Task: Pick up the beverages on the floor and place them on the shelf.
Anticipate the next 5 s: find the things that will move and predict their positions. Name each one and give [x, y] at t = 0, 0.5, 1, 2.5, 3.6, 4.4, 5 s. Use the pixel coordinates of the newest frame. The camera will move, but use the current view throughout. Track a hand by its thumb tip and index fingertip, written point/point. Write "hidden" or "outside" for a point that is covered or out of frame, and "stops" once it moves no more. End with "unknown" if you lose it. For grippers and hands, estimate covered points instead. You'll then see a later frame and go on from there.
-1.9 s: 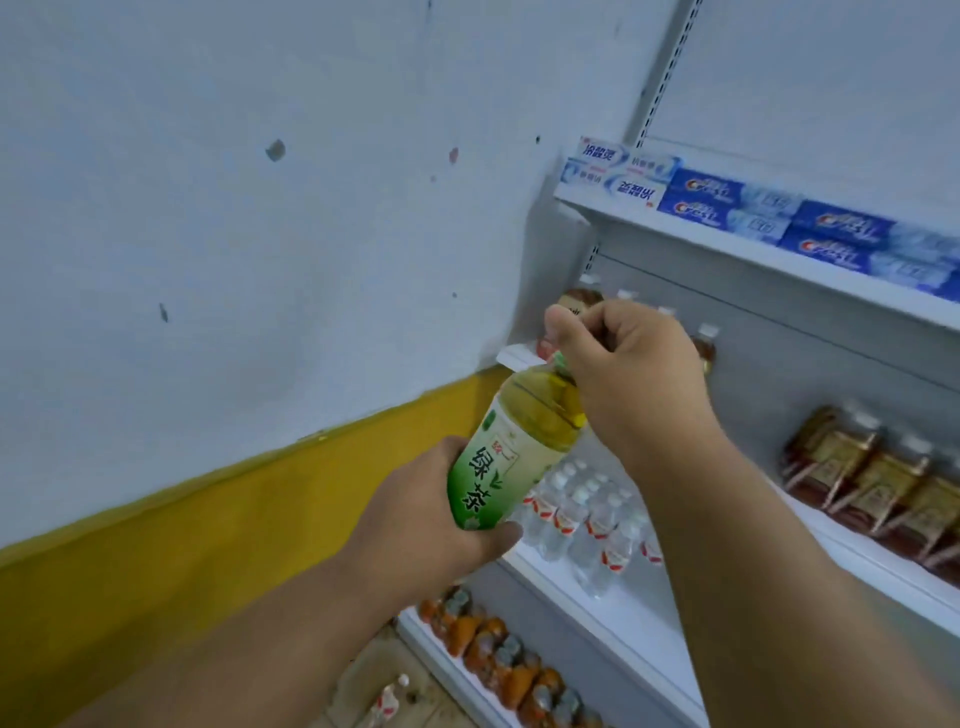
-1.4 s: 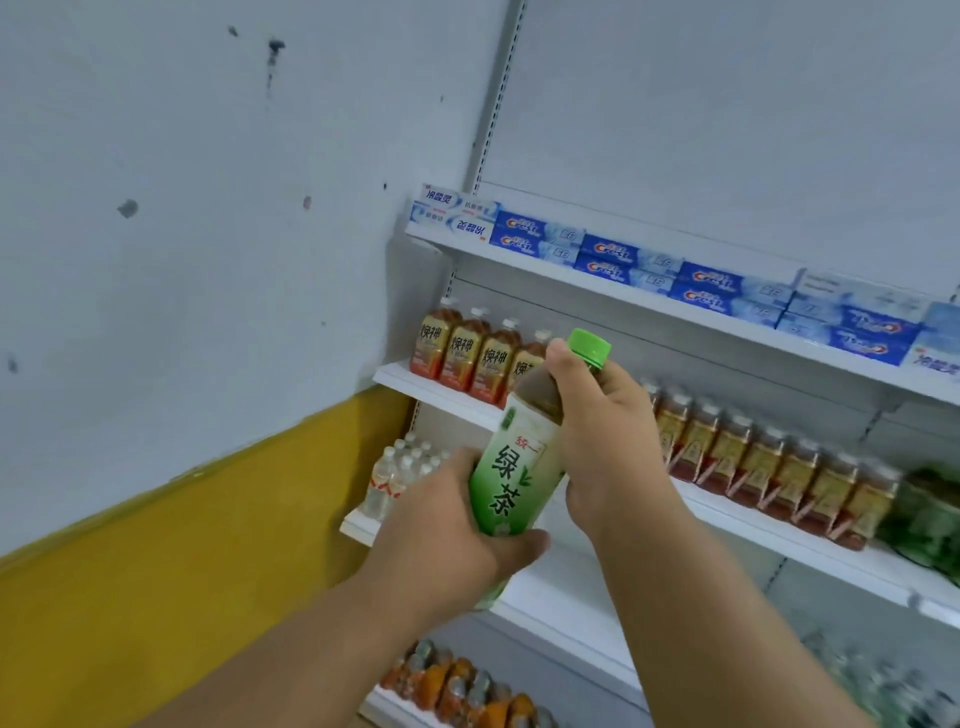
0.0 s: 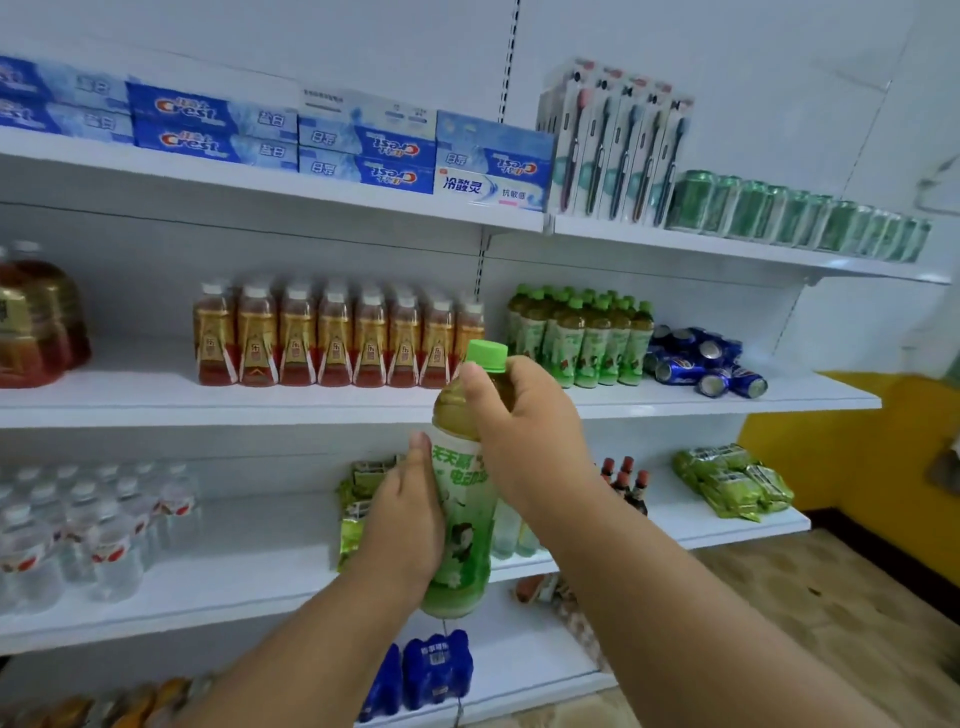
green tea bottle with green cap: [465, 488] [564, 410] [606, 342] [550, 336] [546, 341] [548, 340] [562, 330]
green tea bottle with green cap: hidden hidden hidden [569, 347] [575, 334] [588, 328] [604, 316]
left hand: [415, 426]/[468, 450] [522, 368]/[541, 391] [598, 341]/[591, 334] [545, 347]/[532, 342] [543, 346]/[537, 338] [547, 359]/[538, 338] [560, 344]/[547, 326]
right hand: [465, 359]/[478, 400] [560, 329]/[569, 336] [593, 299]/[598, 300] [542, 302]/[541, 297] [557, 300]/[575, 302] [566, 326]/[580, 321] [584, 278]/[580, 282]

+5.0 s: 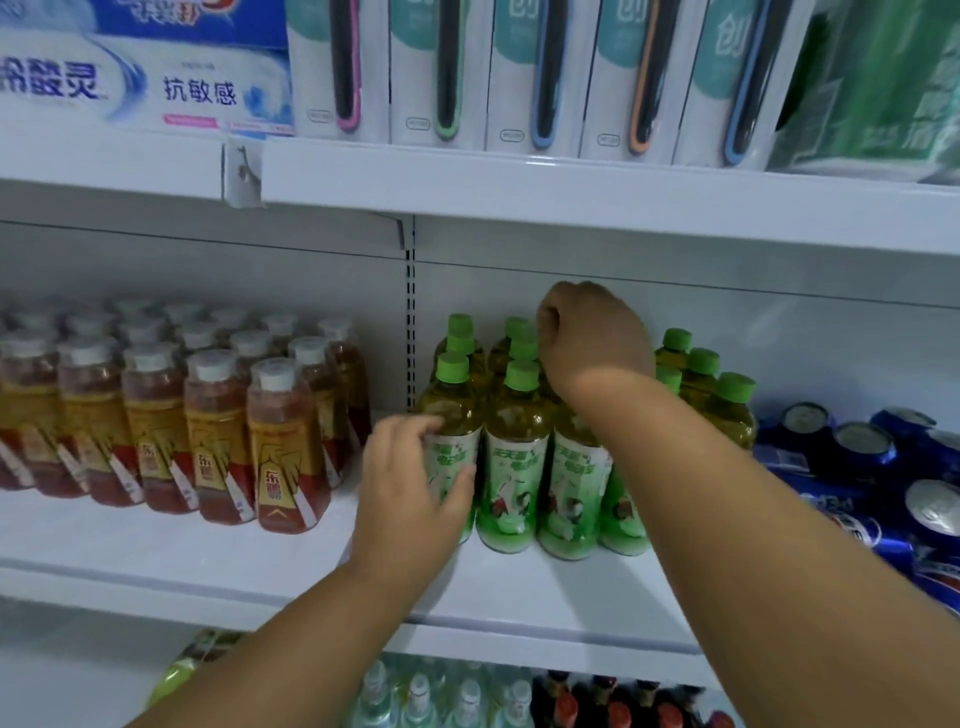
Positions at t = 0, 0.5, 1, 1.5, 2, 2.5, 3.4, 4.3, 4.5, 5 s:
green tea bottle with green cap: [450, 443] [441, 411] [441, 411] [441, 411] [447, 447] [447, 451] [447, 451] [447, 451] [445, 447] [447, 458]
left hand: [467, 465]/[436, 421] [525, 478]/[525, 441] [529, 476]/[525, 442] [505, 462]/[498, 437] [466, 453]/[427, 391] [405, 331]/[419, 319] [466, 344]/[462, 353] [457, 432]/[442, 409] [474, 482]/[450, 426] [463, 358]/[448, 317]
right hand: [550, 308]/[550, 316] [507, 353]/[533, 352] [501, 354]/[533, 353] [521, 301]/[537, 326] [503, 376]/[529, 353] [553, 315]/[547, 318] [505, 347]/[528, 346] [526, 362]/[526, 386] [497, 430]/[506, 437] [506, 466]/[513, 482]

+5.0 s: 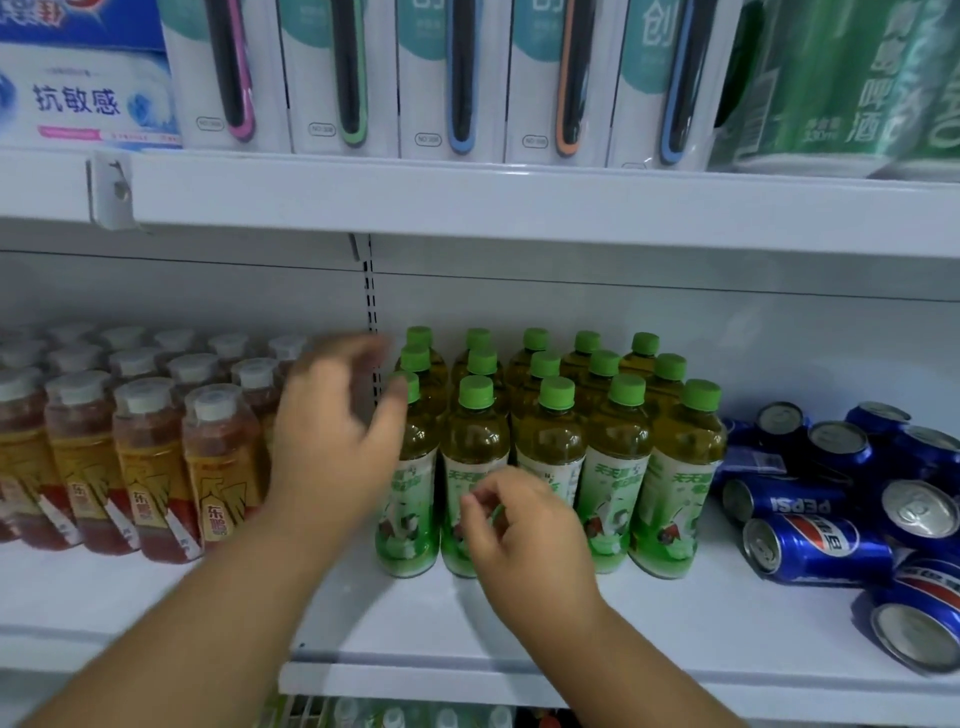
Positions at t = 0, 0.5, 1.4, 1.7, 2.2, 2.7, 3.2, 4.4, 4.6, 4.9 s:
left hand: [405, 383]/[389, 339] [500, 381]/[503, 373] [491, 381]/[494, 371] [482, 372]/[507, 361] [472, 400]/[467, 373] [476, 406]/[488, 359] [472, 404]/[481, 357] [422, 367]/[425, 368] [425, 365]/[424, 366] [424, 362]/[424, 358]
right hand: [463, 495]/[471, 512] [437, 553]/[473, 581] [436, 552]/[463, 582] [432, 561]/[452, 579] [441, 564]/[437, 504] [444, 561]/[442, 504] [450, 559]/[444, 504] [468, 368]/[475, 352] stops

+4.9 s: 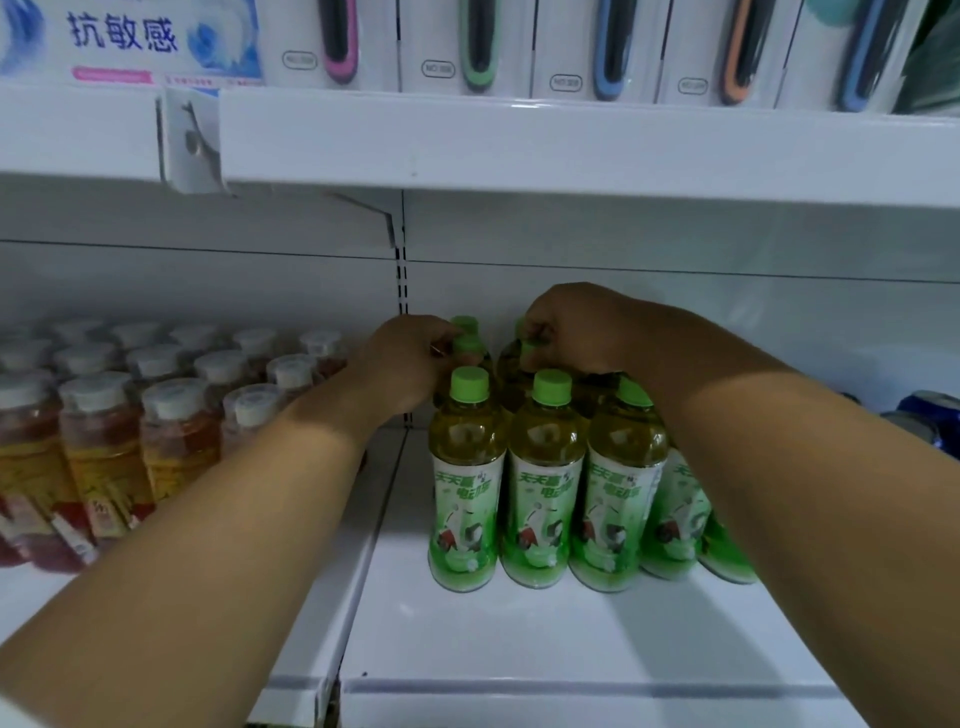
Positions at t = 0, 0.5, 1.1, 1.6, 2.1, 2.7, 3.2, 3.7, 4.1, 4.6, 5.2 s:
left hand: [476, 354]/[474, 351] [472, 361]/[476, 361] [453, 517]/[476, 509] unknown
right hand: [518, 360]/[523, 341] [530, 342]/[539, 317] [506, 555]/[495, 556] unknown

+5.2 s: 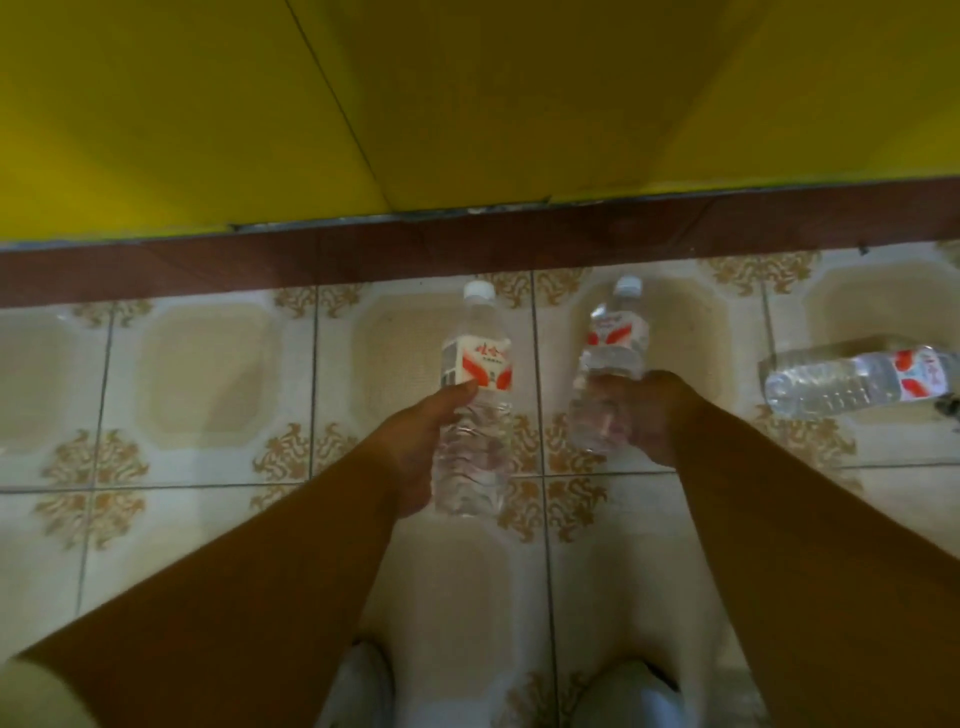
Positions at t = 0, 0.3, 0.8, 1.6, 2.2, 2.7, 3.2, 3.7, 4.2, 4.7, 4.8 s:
clear water bottle with red and white label: [474, 402] [417, 418] hidden hidden hidden hidden hidden hidden hidden hidden hidden
clear water bottle with red and white label: [609, 368] [532, 432] hidden hidden hidden hidden hidden hidden hidden hidden hidden
left hand: [482, 390]/[494, 406] [420, 418]/[470, 427] unknown
right hand: [588, 383]/[597, 391] [500, 535]/[482, 473] unknown

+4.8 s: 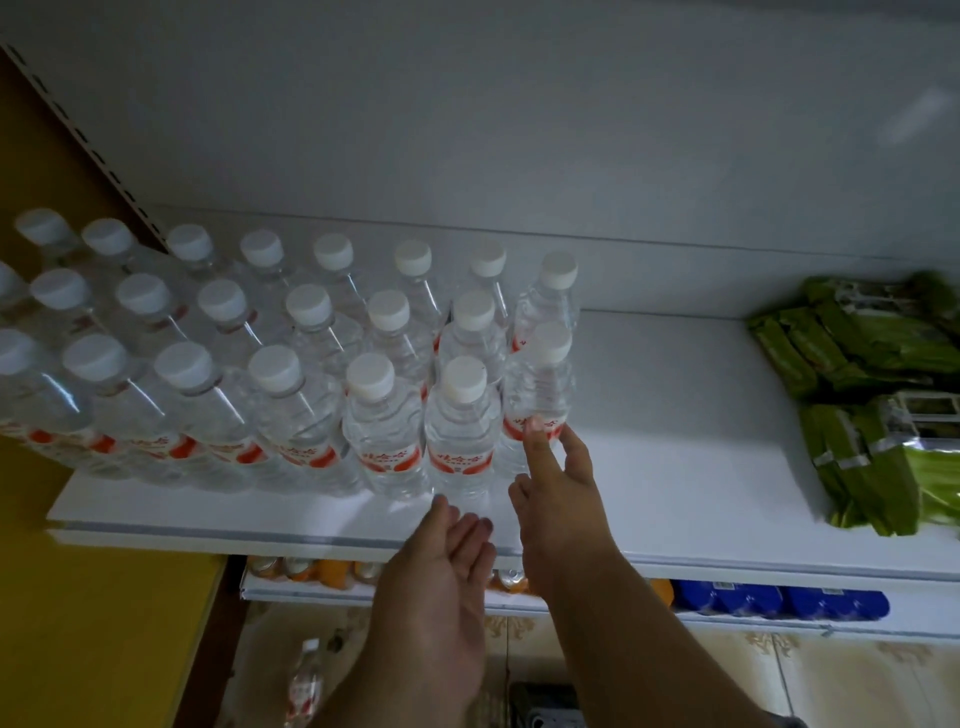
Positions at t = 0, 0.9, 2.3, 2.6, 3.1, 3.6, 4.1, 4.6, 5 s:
left hand: [445, 495]/[459, 507] [513, 442]/[534, 440] [520, 435]/[534, 438] [512, 434]/[533, 437] [515, 430]/[534, 434] [519, 506]/[537, 491] outside outside outside
right hand: [525, 425]/[537, 417] [520, 407]/[549, 334] [535, 295]/[556, 270] [534, 293]/[558, 268] [532, 290]/[562, 274] [604, 437]/[611, 448] outside outside outside

